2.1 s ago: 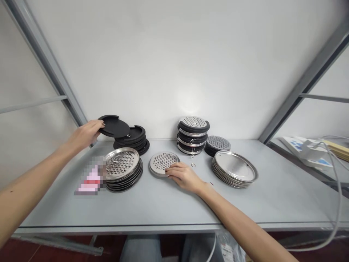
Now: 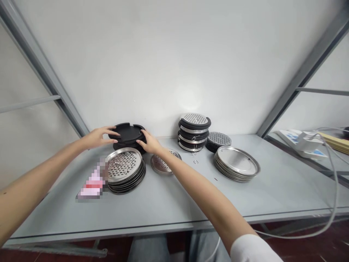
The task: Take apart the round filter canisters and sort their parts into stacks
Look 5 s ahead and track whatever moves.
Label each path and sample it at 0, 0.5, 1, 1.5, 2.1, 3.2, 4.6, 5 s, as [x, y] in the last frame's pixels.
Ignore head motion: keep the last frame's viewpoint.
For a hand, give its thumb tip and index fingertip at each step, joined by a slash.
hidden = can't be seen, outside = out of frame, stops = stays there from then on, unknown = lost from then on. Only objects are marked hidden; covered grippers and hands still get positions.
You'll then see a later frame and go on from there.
perforated steel lid: [165, 162] [165, 162] [165, 162] [165, 162] [172, 158] [179, 155] [122, 158] [125, 159]
gold metal base plate: hidden hidden hidden hidden hidden [172, 178] [170, 166] [170, 166]
left hand: [119, 141]/[119, 135] [121, 142]/[122, 139] [123, 143]/[124, 134] [181, 168]/[173, 147] [180, 170]/[170, 149] [164, 145]/[170, 142] [133, 165]/[127, 148] [138, 165]/[130, 148]
right hand: [137, 141]/[141, 130] [138, 140]/[141, 130] [137, 141]/[141, 129] [184, 149]/[180, 147] [188, 153]/[184, 148] [191, 148]/[189, 149] [180, 165]/[177, 161] [182, 162]/[179, 159]

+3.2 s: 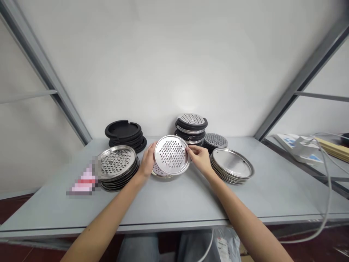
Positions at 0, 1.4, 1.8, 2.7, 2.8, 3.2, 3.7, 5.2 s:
perforated steel lid: [172, 154] [116, 155] [119, 156] [115, 161] stops
white perforated filter disc: [158, 170] [158, 170] [158, 170] [158, 170] [158, 170] [167, 168] [170, 170] [173, 172]
gold metal base plate: [165, 177] [164, 166] [164, 166] [167, 167] [168, 168] [170, 169] [173, 171] [176, 173]
left hand: [157, 144]/[164, 141] [126, 163]/[122, 146] [131, 163]/[125, 146] [171, 180]/[165, 155] [170, 179]/[166, 155] [170, 179]/[167, 158] [173, 184]/[170, 159] [173, 189]/[170, 157]
right hand: [186, 148]/[184, 149] [174, 164]/[172, 160] [176, 162]/[174, 158] [190, 162]/[188, 159] [189, 163]/[187, 160] [188, 161]/[188, 162] [183, 157]/[182, 157] [181, 160]/[180, 161]

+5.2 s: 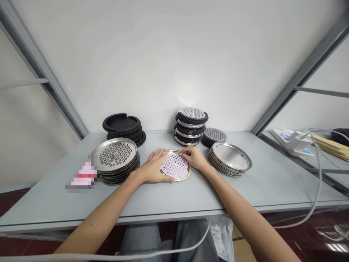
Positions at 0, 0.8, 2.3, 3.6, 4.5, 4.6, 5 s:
white perforated filter disc: [175, 165] [175, 165] [176, 167] [176, 152] [172, 159] [172, 160] [227, 145]
left hand: [174, 182]/[170, 151] [174, 182]/[172, 154] [173, 186]/[172, 153] [175, 174]/[166, 141] [174, 179]/[167, 139] [174, 180]/[169, 140] [174, 174]/[168, 141]
right hand: [181, 154]/[180, 155] [183, 153]/[182, 155] [180, 154]/[178, 159] [187, 145]/[186, 141] [176, 178]/[173, 145] [176, 178]/[172, 145] [223, 161]/[235, 129]

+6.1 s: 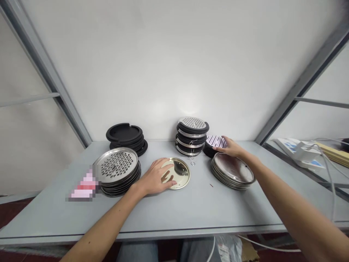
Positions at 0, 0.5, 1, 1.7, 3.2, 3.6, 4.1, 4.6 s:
gold metal base plate: [174, 173] [174, 173] [175, 168] [233, 161] [233, 168] stops
left hand: [174, 184]/[175, 166] [173, 183]/[170, 161] [174, 184]/[172, 161] [171, 171]/[173, 160] [170, 175]/[170, 161] [169, 172]/[170, 163] stops
right hand: [213, 147]/[220, 135] [230, 136]/[226, 133] [179, 185]/[173, 174] [242, 172]/[232, 163] [175, 171]/[171, 165] [176, 174]/[172, 167] [189, 132]/[193, 118] [189, 129]/[186, 122]

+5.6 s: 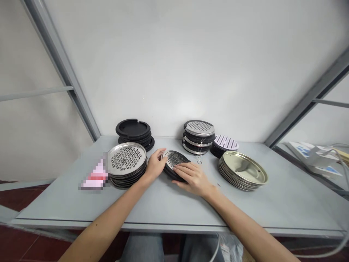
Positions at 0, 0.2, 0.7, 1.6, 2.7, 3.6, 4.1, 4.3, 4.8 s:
black plastic notched holder: [178, 167] [177, 169] [179, 173] [181, 171] [181, 163] [188, 160] [173, 151] [166, 136] [179, 146]
perforated steel canister: [178, 162] [177, 163] [179, 167] [181, 168] [183, 158] [196, 154] [204, 150] [190, 154] [176, 167]
left hand: [166, 157]/[168, 149] [164, 160]/[170, 151] [169, 158]/[172, 149] [182, 188]/[174, 155] [180, 171]/[183, 161] [176, 162]/[180, 154] [157, 150]/[156, 140] [156, 146]/[153, 133] [181, 156]/[184, 146]
right hand: [175, 182]/[170, 172] [174, 185]/[170, 175] [187, 158]/[183, 153] [192, 159]/[192, 158] [189, 170]/[186, 160] [206, 152]/[201, 152] [224, 146]/[209, 146] [205, 156]/[201, 152] [177, 185]/[175, 179]

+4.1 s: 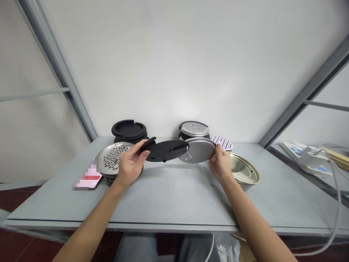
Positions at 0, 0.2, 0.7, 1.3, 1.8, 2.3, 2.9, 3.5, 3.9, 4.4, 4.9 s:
black plastic notched holder: [164, 151] [156, 136] [170, 146] [179, 160] [182, 151] [178, 153] [161, 129] [133, 129] [133, 130] [130, 129] [130, 129]
perforated steel canister: [197, 150] [183, 154] [170, 167] stops
left hand: [148, 150]/[149, 140] [147, 146]/[144, 133] [173, 156]/[176, 147] [174, 173]/[179, 157] [166, 157]/[171, 148] [171, 161]/[176, 156] [130, 127]/[131, 123] [119, 128]/[120, 125] [123, 129]/[121, 125] [125, 137]/[122, 130] [126, 138]/[122, 130]
right hand: [215, 146]/[202, 146] [198, 156]/[194, 152] [170, 185]/[169, 179] [193, 163]/[187, 161] [190, 159]/[190, 150] [190, 165]/[191, 151] [170, 136]/[169, 128] [152, 132]/[145, 127] [143, 139]/[141, 128] [138, 138]/[138, 130] [136, 137]/[141, 123]

